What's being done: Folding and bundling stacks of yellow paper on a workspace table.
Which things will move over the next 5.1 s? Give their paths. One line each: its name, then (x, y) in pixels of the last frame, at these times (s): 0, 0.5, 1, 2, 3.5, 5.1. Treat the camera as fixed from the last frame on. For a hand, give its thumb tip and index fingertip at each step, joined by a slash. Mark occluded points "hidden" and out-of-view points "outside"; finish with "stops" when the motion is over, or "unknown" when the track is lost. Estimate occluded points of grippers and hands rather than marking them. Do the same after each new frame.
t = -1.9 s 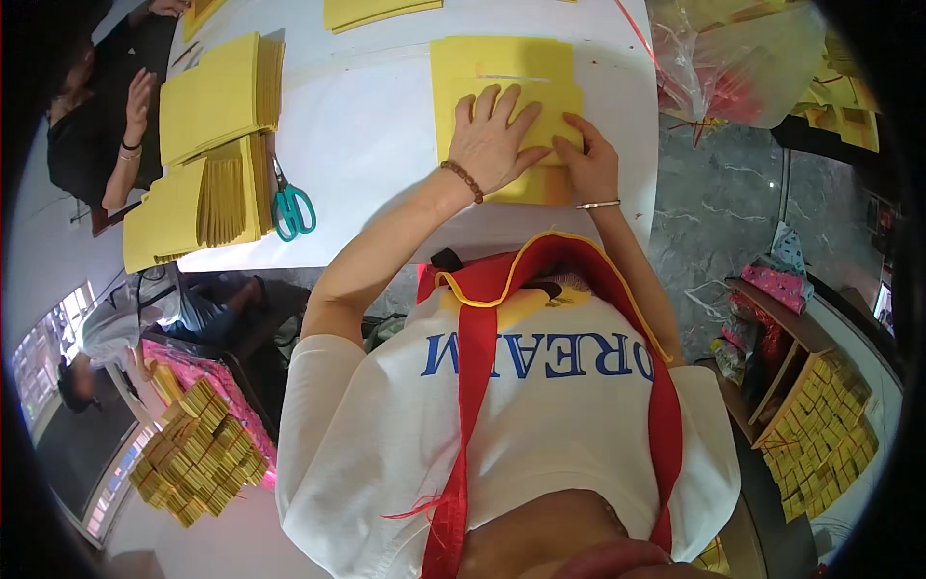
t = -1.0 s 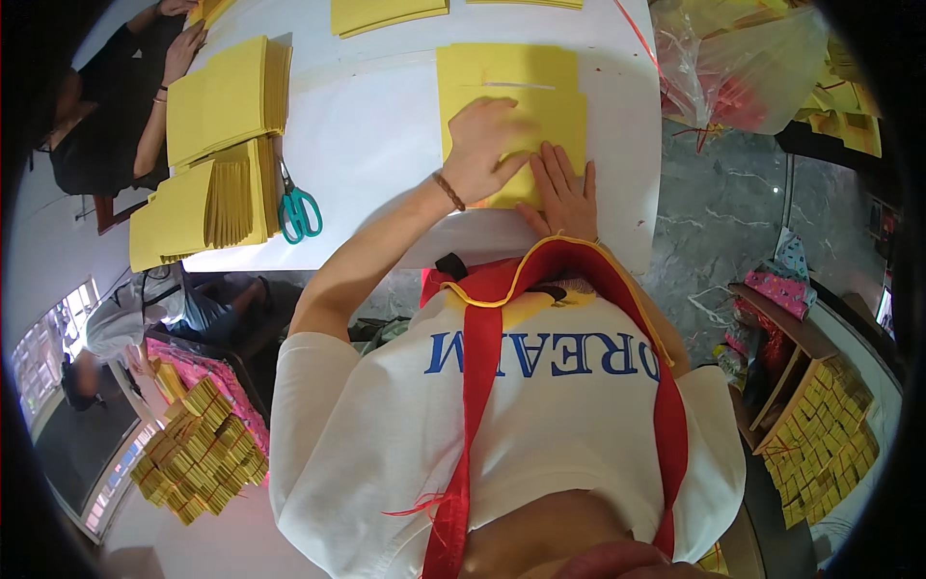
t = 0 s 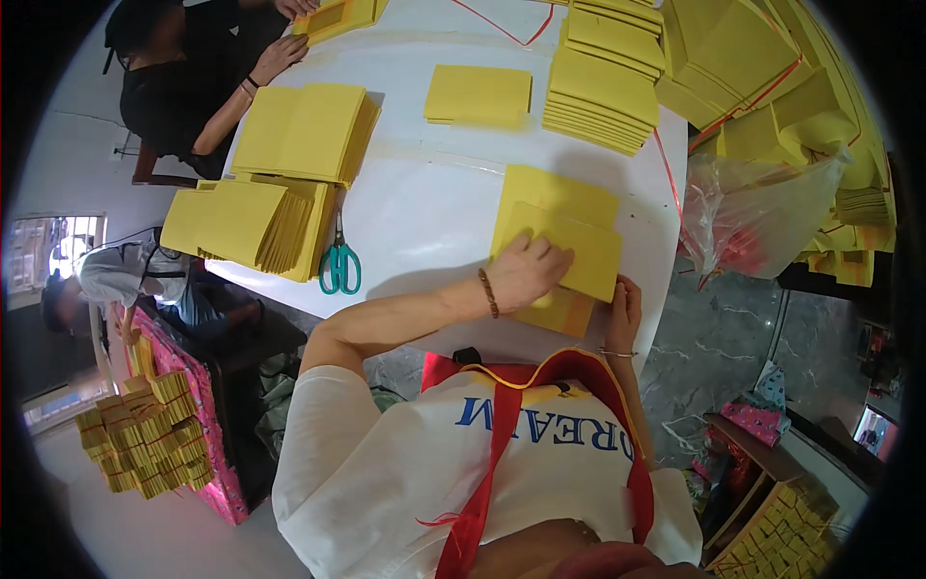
yellow joss paper bundle: (561, 252) (477, 84) (479, 96) (488, 93) (483, 102) hidden
left hand: (541, 283)/(568, 255) (459, 103)/(484, 79) (465, 120)/(490, 98) (474, 119)/(498, 100) (503, 180)/(494, 159) (523, 310)/(526, 301)
right hand: (616, 286)/(614, 276) (605, 293)/(604, 286) (611, 292)/(610, 286) (611, 294)/(610, 288) (585, 257)/(601, 235) (591, 298)/(589, 284)

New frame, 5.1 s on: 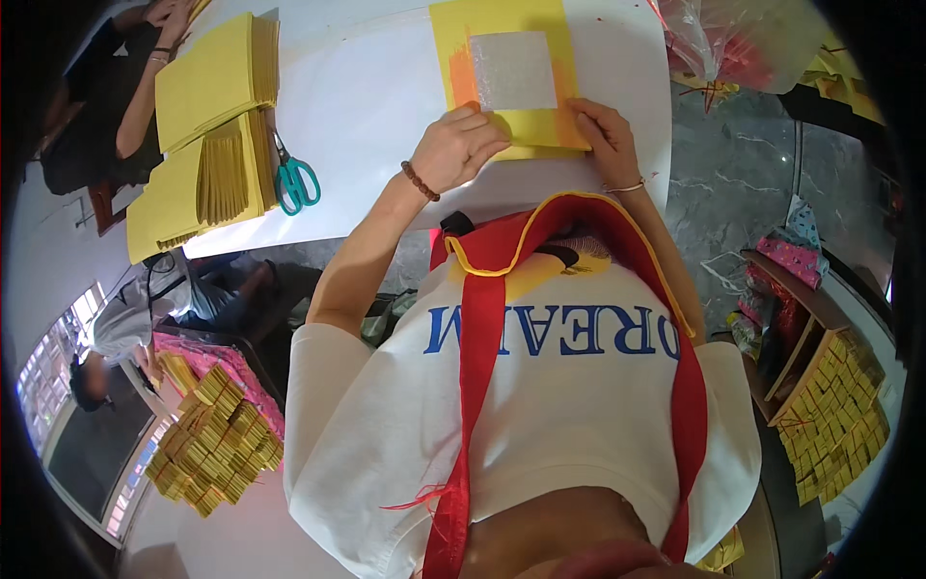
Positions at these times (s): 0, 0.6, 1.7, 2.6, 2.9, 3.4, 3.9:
left hand: (501, 149)/(501, 138) (493, 127)/(492, 123) (450, 114)/(475, 99) (469, 95)/(465, 94) (469, 94)/(458, 97) (469, 88)/(456, 91) (538, 113)/(528, 68)
right hand: (580, 119)/(572, 104) (592, 111)/(575, 101) (581, 116)/(585, 82) (557, 107)/(563, 78) (554, 101)/(564, 73) stops

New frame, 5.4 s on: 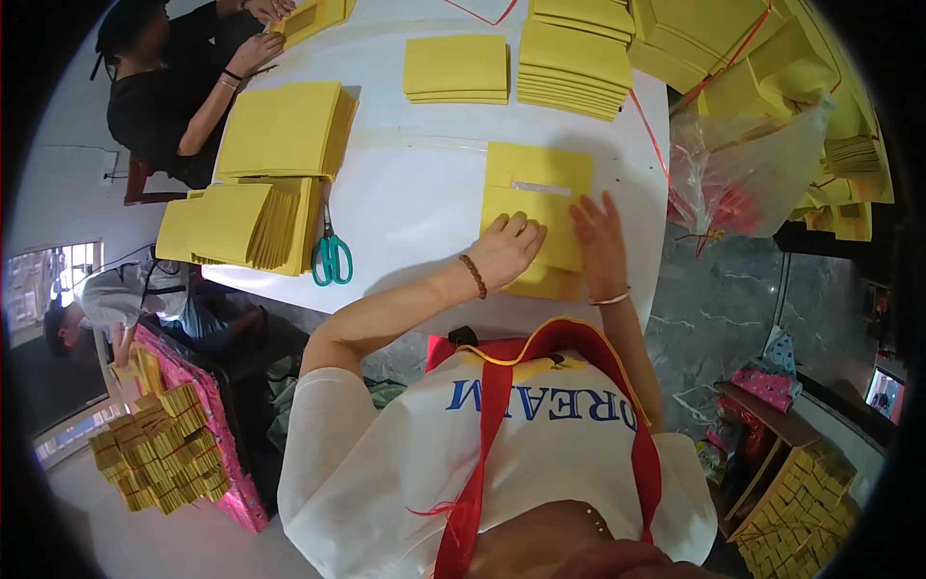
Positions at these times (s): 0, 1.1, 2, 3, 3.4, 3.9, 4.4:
yellow joss paper bundle: (535, 227) (459, 74) hidden hidden hidden hidden hidden
yellow joss paper bundle: hidden (536, 227) (533, 215) (533, 206) (533, 206) (538, 210) (536, 228)
left hand: (514, 257)/(541, 226) (439, 98)/(462, 69) (508, 277)/(521, 250) (511, 250)/(508, 254) (510, 250)/(508, 251) (485, 233)/(508, 220) (491, 257)/(493, 251)
right hand: (594, 226)/(598, 194) (634, 233)/(624, 218) (580, 238)/(579, 224) (590, 227)/(582, 219) (572, 252)/(575, 234) (582, 250)/(587, 231) (565, 279)/(567, 261)

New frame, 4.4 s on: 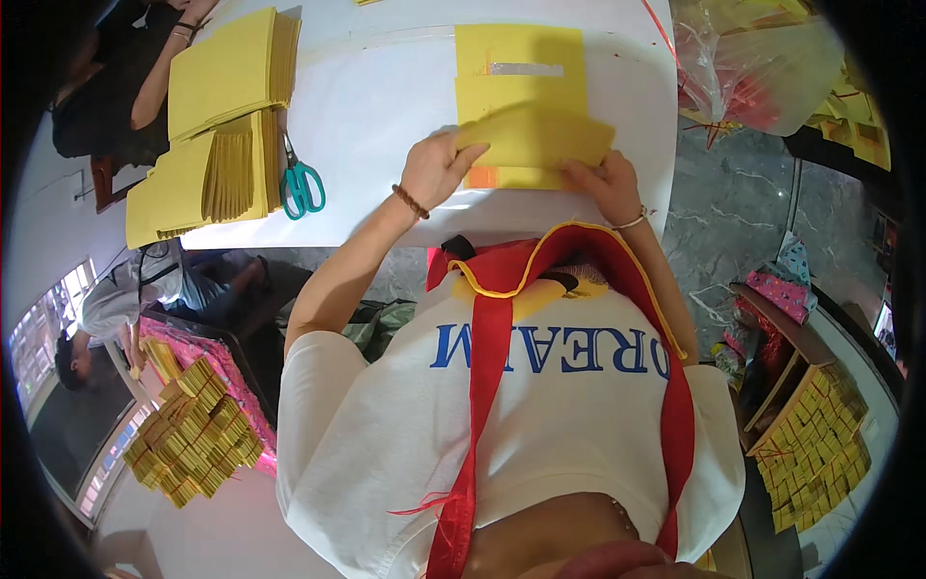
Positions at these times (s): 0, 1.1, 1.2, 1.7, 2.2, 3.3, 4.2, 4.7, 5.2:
yellow joss paper bundle: (527, 119) (522, 114) (522, 114) (521, 113) (527, 94) outside outside stops
yellow joss paper bundle: hidden hidden hidden hidden hidden (531, 107) (568, 87) (520, 100) (523, 103)
left hand: (478, 154)/(479, 148) (546, 151)/(536, 106) (544, 154)/(534, 107) (521, 154)/(529, 115) (495, 126)/(517, 97) outside (547, 159)/(579, 123) (450, 122)/(444, 103) (482, 167)/(480, 142)
right hand: (568, 171)/(568, 151) (562, 134)/(570, 110) (559, 139)/(573, 111) (525, 143)/(536, 105) (627, 116)/(624, 96) (596, 124)/(599, 100) (551, 153)/(552, 122) (576, 139)/(582, 107) (576, 131)/(584, 105)

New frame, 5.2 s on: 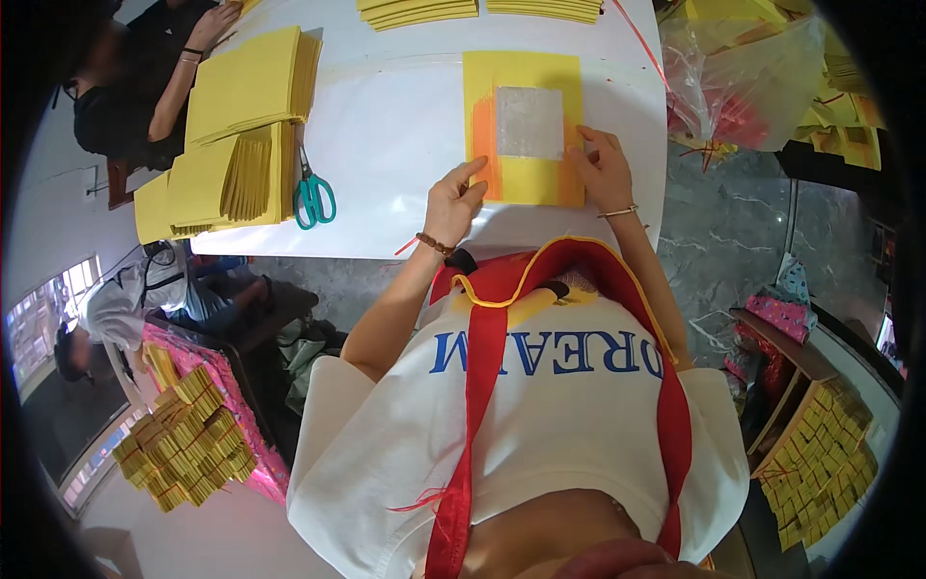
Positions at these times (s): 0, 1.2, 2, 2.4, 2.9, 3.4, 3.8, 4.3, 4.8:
left hand: (484, 185)/(483, 162) (479, 183)/(481, 165) (495, 178)/(483, 143) (517, 203)/(519, 166) (517, 191)/(517, 176) (507, 165)/(505, 166) stops
right hand: (572, 152)/(580, 128) (566, 160)/(574, 133) (564, 159)/(571, 133) (563, 161)/(570, 133) (573, 160)/(570, 149) (590, 154)/(576, 148) (572, 183)/(570, 151) unknown

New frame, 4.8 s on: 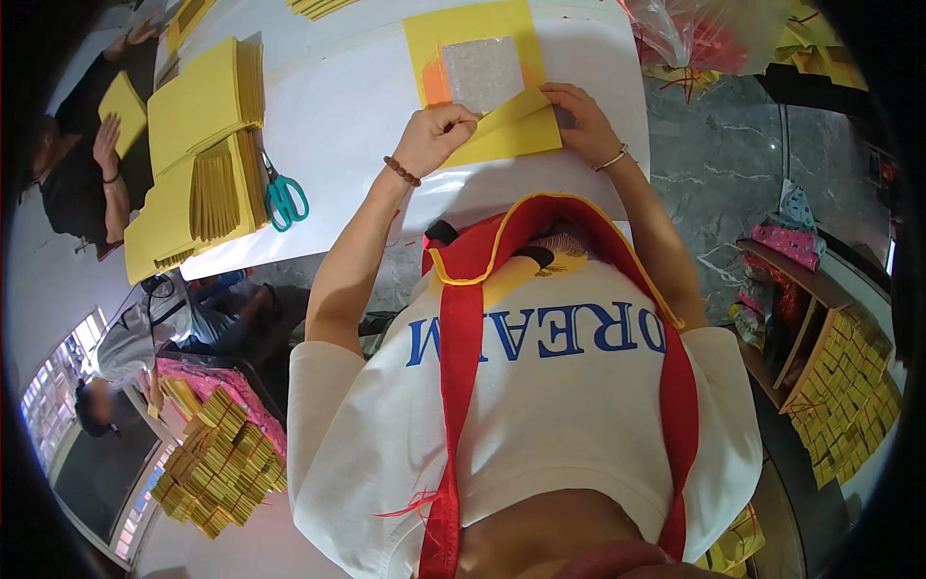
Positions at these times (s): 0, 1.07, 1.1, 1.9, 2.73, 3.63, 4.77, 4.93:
yellow joss paper bundle: (479, 72) (478, 71) (478, 71) (481, 73) (487, 95) (487, 88) (481, 77) outside
left hand: (470, 127)/(471, 130) (492, 162)/(509, 133) (492, 161)/(508, 134) (440, 134)/(432, 91) (442, 119)/(440, 129) (499, 105)/(488, 70) (474, 110)/(488, 76) (370, 28)/outside
right hand: (546, 126)/(538, 95) (546, 104)/(537, 91) (546, 104)/(537, 90) (545, 107)/(542, 91) (535, 114)/(536, 89) (529, 99)/(536, 74) (587, 95)/(587, 70) (604, 90)/(598, 71)

